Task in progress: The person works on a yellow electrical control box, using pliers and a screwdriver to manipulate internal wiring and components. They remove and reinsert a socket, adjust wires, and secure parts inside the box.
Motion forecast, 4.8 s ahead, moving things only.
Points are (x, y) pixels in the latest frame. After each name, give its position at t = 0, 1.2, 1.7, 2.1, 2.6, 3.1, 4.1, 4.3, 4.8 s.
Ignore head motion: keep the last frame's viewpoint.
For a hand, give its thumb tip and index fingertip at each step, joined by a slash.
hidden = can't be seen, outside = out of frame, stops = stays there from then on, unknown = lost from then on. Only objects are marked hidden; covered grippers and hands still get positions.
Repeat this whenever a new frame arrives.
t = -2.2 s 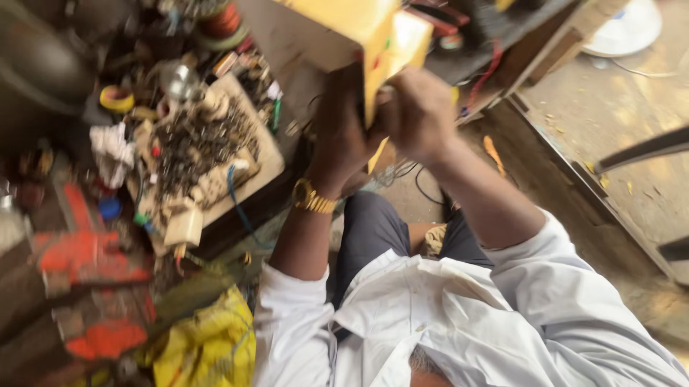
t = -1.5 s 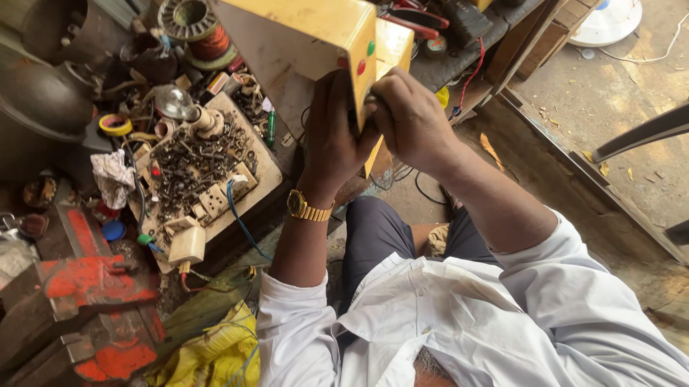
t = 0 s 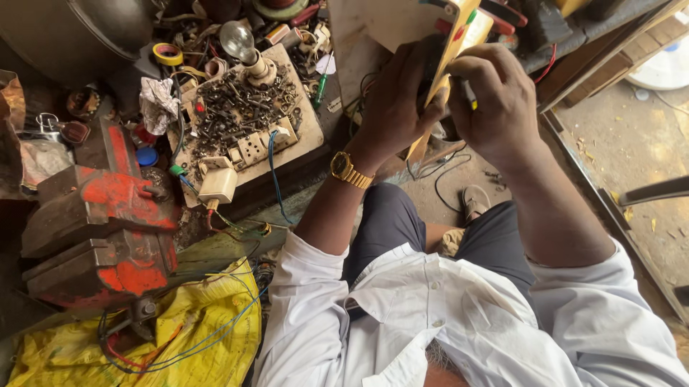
yellow metal control box cover: (425, 38) (430, 41) (430, 44) (430, 40) (418, 24) stops
black round socket with wires: (431, 59) (434, 63) (436, 65) (434, 65) (490, 56) (503, 53) (486, 62) (484, 64) (481, 64)
left hand: (448, 89)/(435, 36) (451, 97)/(433, 36) (451, 92)/(437, 35) (439, 101)/(420, 31) (471, 84)/(475, 29) (497, 75)/(495, 15) (477, 90)/(484, 40) (475, 91)/(483, 42) (473, 92)/(480, 45)
right hand: (445, 77)/(459, 69) (443, 84)/(462, 71) (454, 78)/(464, 70) (473, 69)/(480, 66) (542, 66)/(555, 63) (520, 61)/(526, 42) (524, 82)/(543, 62) (514, 79)/(532, 57) (517, 75)/(529, 61)

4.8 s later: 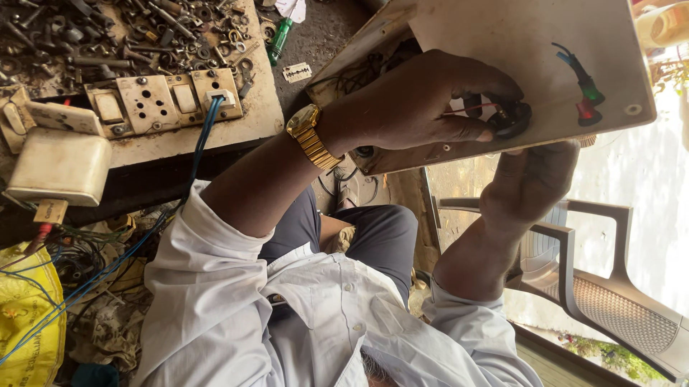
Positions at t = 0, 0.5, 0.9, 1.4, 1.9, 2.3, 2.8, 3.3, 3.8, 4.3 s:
black round socket with wires: (509, 118) (507, 116) (508, 116) (506, 116) (497, 115) (491, 114) (476, 122) (463, 115) (444, 94) (401, 121)
left hand: (489, 140)/(518, 99) (491, 141)/(522, 99) (490, 140)/(519, 100) (490, 140)/(520, 98) (483, 139)/(510, 96) (473, 138)/(507, 94) (459, 138)/(489, 102) (444, 127)/(475, 94) (429, 114)/(458, 71) (385, 143)/(410, 64)
right hand: (519, 136)/(533, 129) (513, 144)/(539, 127) (521, 132)/(521, 113) (501, 140)/(531, 137) (491, 137)/(533, 134) (494, 150)/(527, 137) (467, 148)/(489, 142) (446, 164)/(466, 164) (371, 215)/(377, 212) (341, 205)/(345, 202)

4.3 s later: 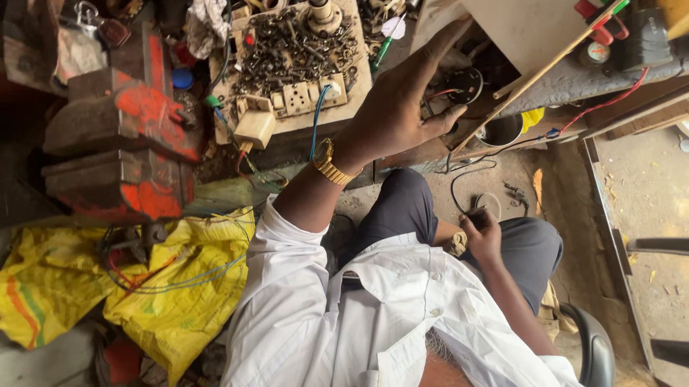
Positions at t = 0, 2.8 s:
yellow metal control box cover: (538, 43) (555, 63)
left hand: (462, 114)/(448, 30) outside
right hand: (455, 204)/(461, 201) (469, 212)/(473, 213)

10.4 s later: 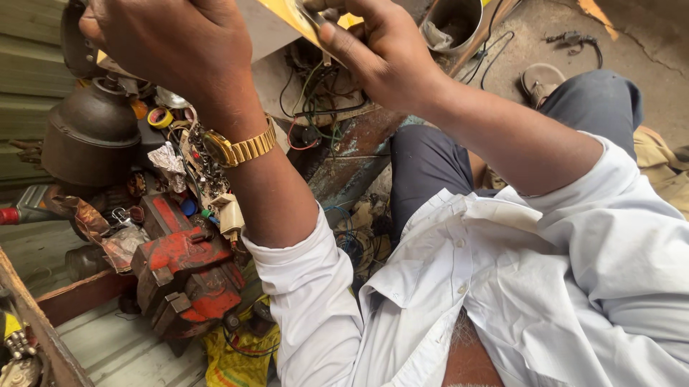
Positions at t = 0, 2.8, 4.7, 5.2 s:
flat metal hand tool: (318, 17) (318, 26) (429, 37) (399, 73)
right hand: (328, 35)/(318, 13) (321, 35)/(315, 24) (432, 54)/(425, 11) (412, 99)/(403, 70)

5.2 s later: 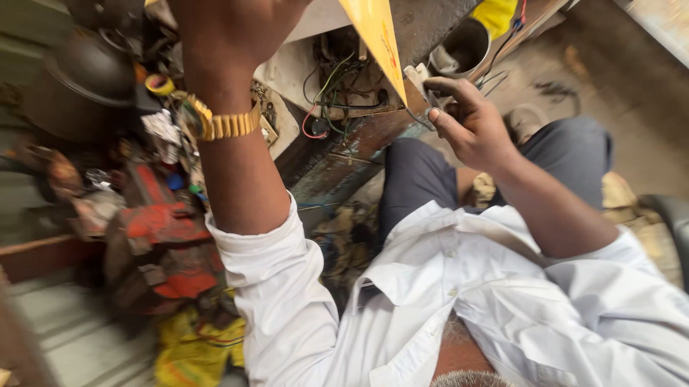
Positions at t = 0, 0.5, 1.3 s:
yellow metal control box cover: hidden (331, 7) outside
flat metal hand tool: (424, 88) (373, 33) outside
right hand: (432, 114)/(428, 86) (398, 61)/(384, 38) (397, 37)/(382, 8)

